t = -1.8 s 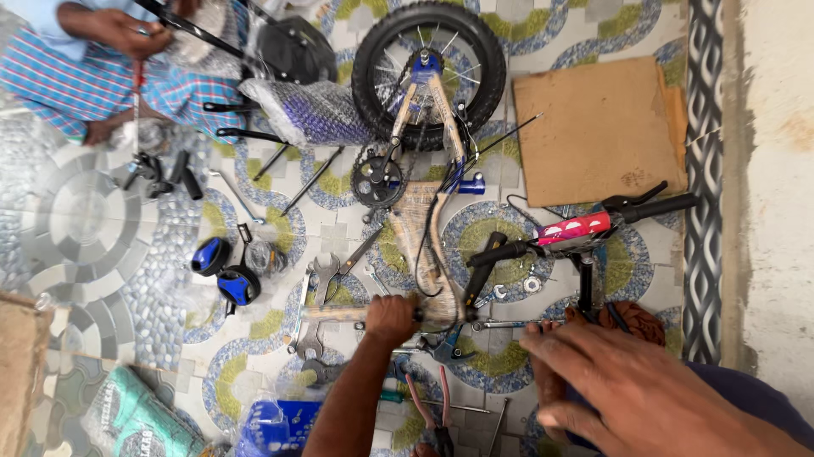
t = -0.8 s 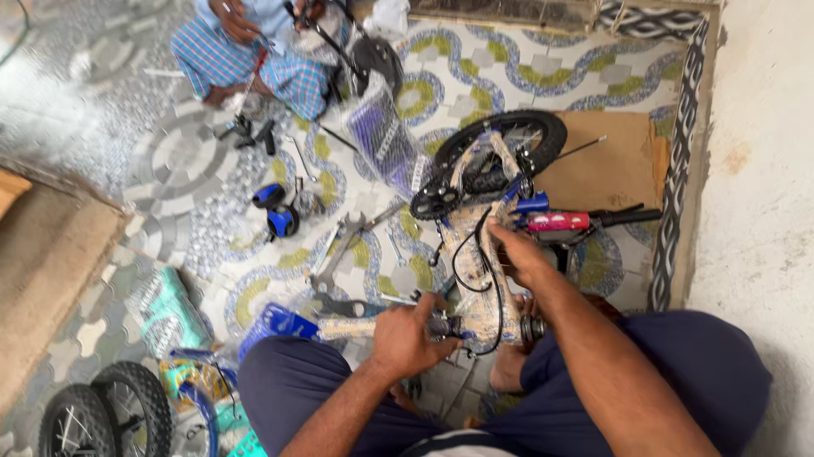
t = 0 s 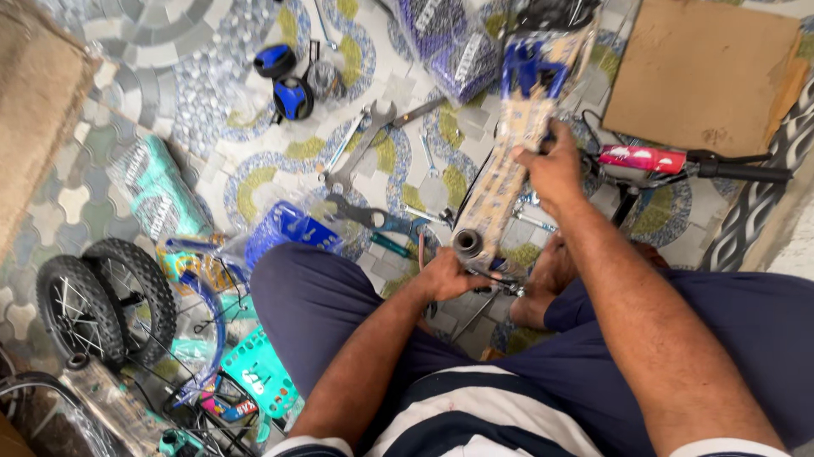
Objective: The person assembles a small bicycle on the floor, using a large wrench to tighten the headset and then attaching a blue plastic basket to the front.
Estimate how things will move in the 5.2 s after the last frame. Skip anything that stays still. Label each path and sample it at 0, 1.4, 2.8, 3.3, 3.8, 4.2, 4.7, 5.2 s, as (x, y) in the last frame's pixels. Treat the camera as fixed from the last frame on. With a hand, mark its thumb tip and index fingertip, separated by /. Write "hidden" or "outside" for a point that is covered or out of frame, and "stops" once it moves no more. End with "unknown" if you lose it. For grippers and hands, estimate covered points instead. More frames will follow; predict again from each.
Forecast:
small blue bicycle frame with rear wheel: (528, 114) (535, 121) (552, 107) (570, 105) stops
yellow and black pliers: hidden hidden hidden hidden hidden outside (679, 186) (607, 219)
left hand: (492, 286)/(490, 264) (515, 278)/(505, 248) (511, 268)/(496, 218) (509, 296)/(467, 210) (495, 310)/(470, 222) (509, 220)/(487, 155) (662, 258)/(665, 211) (637, 322)/(602, 230)
right hand: (515, 151)/(543, 119) (499, 271)/(507, 234) (719, 286)/(728, 290) (645, 295)/(656, 291) (662, 306)/(678, 296) outside outside (565, 298)/(586, 250)

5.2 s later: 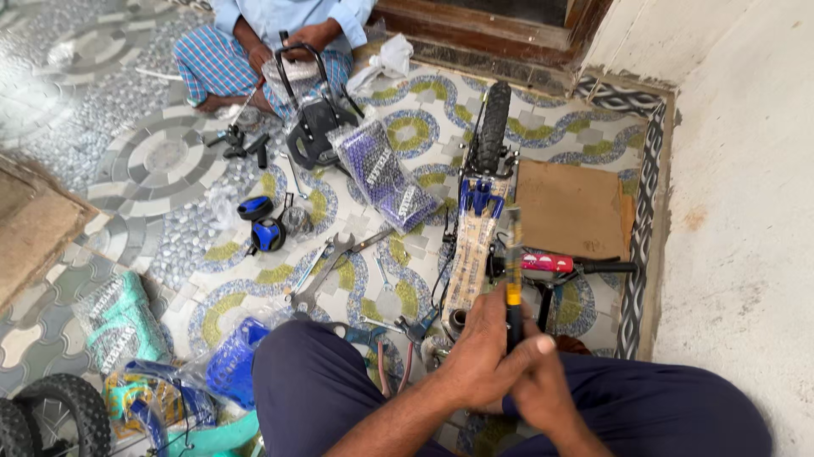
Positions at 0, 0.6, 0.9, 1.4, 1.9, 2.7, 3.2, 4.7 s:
yellow and black pliers: (514, 286) (517, 314) (521, 316) (514, 319) (517, 315) (516, 320) (520, 328) hidden
left hand: (541, 342)/(510, 285) (457, 370)/(444, 329) (425, 349)/(416, 318) (475, 375)/(449, 337) (477, 374)/(450, 341) (476, 372)/(448, 338) (457, 367)/(434, 322) (483, 343)/(446, 291)
right hand: (500, 358)/(508, 318) (539, 334)/(539, 294) (554, 341)/(545, 293) (549, 339)/(533, 292) (556, 324)/(544, 288) (546, 324)/(552, 310) (542, 349)/(548, 315) (463, 323)/(471, 308)

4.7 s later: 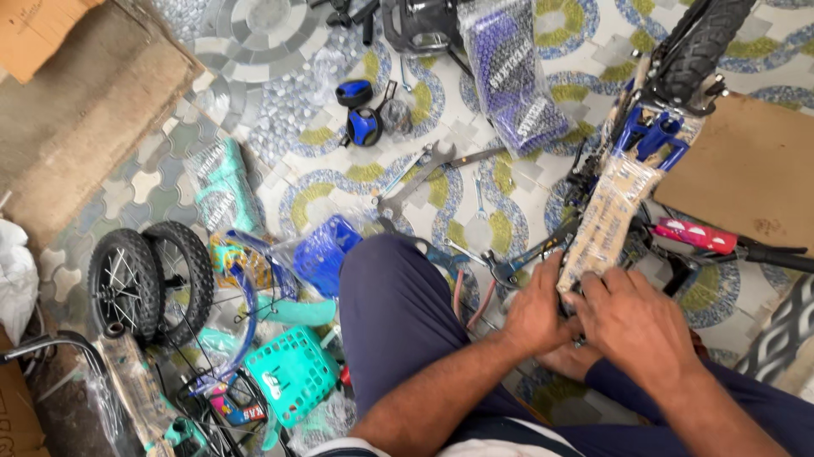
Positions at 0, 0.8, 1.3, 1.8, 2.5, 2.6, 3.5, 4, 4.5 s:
small blue bicycle frame with rear wheel: (632, 175) (651, 178) (667, 187) (665, 172) (645, 166) (641, 168) (642, 155) (639, 154) (646, 153)
large double-ended steel wrench: (416, 179) (429, 183) (441, 169) (526, 222) (537, 253) (541, 249) (586, 410) (570, 405) (636, 379)
left hand: (580, 320)/(554, 249) (432, 206)/(428, 201) (426, 189)/(425, 188) (511, 250)/(526, 238) (567, 340)/(545, 275) (575, 342)/(544, 275) (569, 299)/(550, 271) (572, 294)/(553, 277) (577, 299)/(560, 280)
right hand: (571, 302)/(586, 286) (583, 339)/(590, 316) (569, 336)/(583, 332) (574, 303)/(570, 252) (572, 287)/(569, 256) (565, 276)/(566, 255) (578, 386)/(564, 373) (563, 385)/(546, 362) (610, 376)/(617, 351)

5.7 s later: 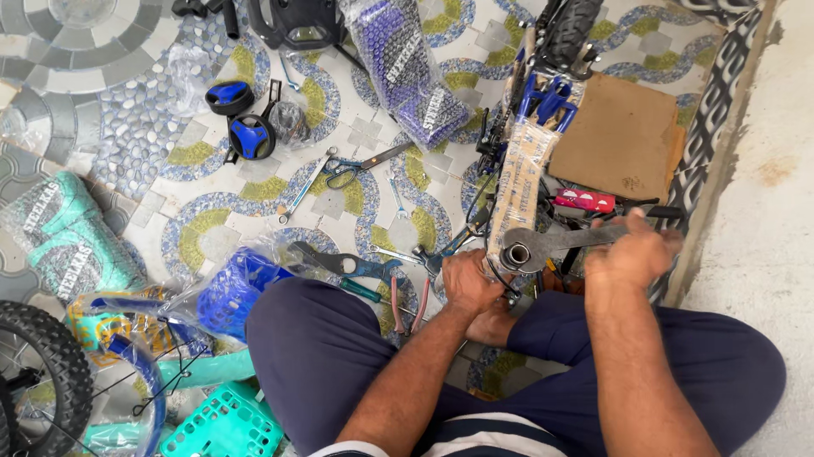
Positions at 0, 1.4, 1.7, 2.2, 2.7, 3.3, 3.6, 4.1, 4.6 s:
small blue bicycle frame with rear wheel: (532, 140) (522, 120) (531, 133) (531, 127) (532, 131) (533, 130) (528, 130) (527, 129) (533, 127)
large double-ended steel wrench: (591, 237) (517, 192) (431, 222) (559, 347) (586, 253) (443, 197) (528, 339) (583, 220) (464, 329)
left hand: (511, 278)/(491, 263) (508, 270)/(487, 259) (503, 273)/(488, 261) (497, 268)/(486, 258) (509, 269)/(483, 261) (510, 273)/(488, 263) (502, 265)/(483, 254) (507, 267)/(483, 258) (488, 266)/(478, 252)
right hand: (630, 214)/(662, 217) (505, 139)/(514, 135) (401, 219)/(397, 202) (526, 410)/(526, 364) (631, 248)/(620, 246) (395, 179)/(410, 153) (483, 401)/(493, 371) (616, 178)/(614, 174) (446, 370)/(433, 352)

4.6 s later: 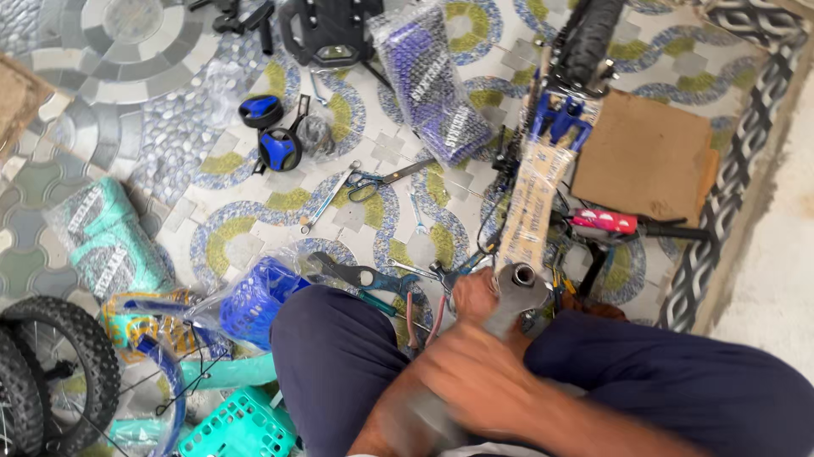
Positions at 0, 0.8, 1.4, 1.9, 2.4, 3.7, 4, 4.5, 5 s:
large double-ended steel wrench: (471, 355) (441, 235) (552, 225) (534, 188) (449, 238) (610, 257) (601, 254) (597, 247) (503, 216)
left hand: (500, 290)/(492, 276) (516, 296)/(499, 276) (508, 287)/(492, 278) (505, 282)/(493, 272) (516, 287)/(498, 281) (516, 277)/(497, 271) (515, 277)/(497, 274) (513, 280)/(496, 277) (512, 289)/(497, 283)
right hand: (451, 395)/(439, 376) (413, 224)/(412, 211) (566, 198)/(561, 197) (528, 173)/(535, 167) (421, 254)/(384, 240) (624, 248)/(624, 244) (615, 244)/(613, 246) (611, 236)/(613, 240) (480, 182)/(487, 161)

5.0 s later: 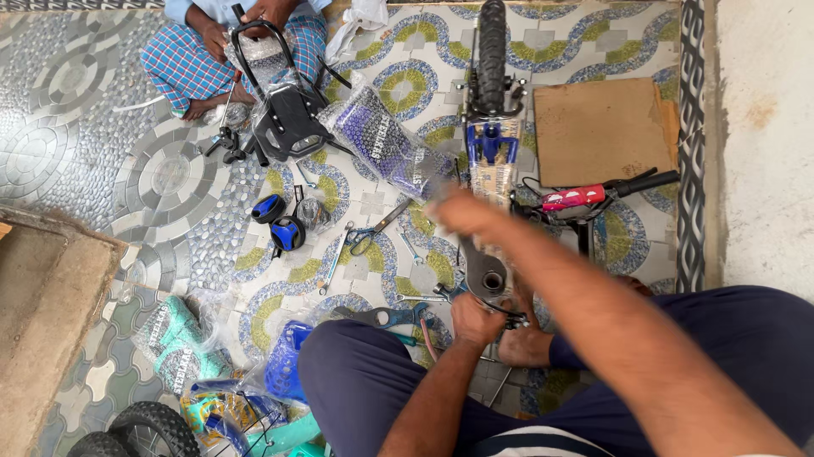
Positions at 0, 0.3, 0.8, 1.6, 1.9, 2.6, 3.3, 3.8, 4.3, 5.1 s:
large double-ended steel wrench: (468, 235) (454, 357) (564, 271) (588, 231) (559, 262) (557, 272) (582, 282) (576, 289) (572, 286) (436, 246)
left hand: (506, 299)/(494, 298) (496, 292)/(482, 293) (502, 288)/(488, 286) (488, 283)/(484, 258) (485, 277)/(467, 257) (484, 280)/(474, 259) (498, 287)/(477, 258) (498, 289)/(477, 259) (504, 289)/(483, 262) (526, 296)/(512, 274)
right hand: (431, 213)/(438, 192) (445, 396)/(430, 388) (596, 268)/(589, 261) (578, 221)/(585, 236) (563, 269)/(561, 265) (569, 273)/(568, 272) (615, 285)/(613, 274) (602, 291)/(603, 279) (601, 286)/(597, 275) (380, 235)/(366, 217)

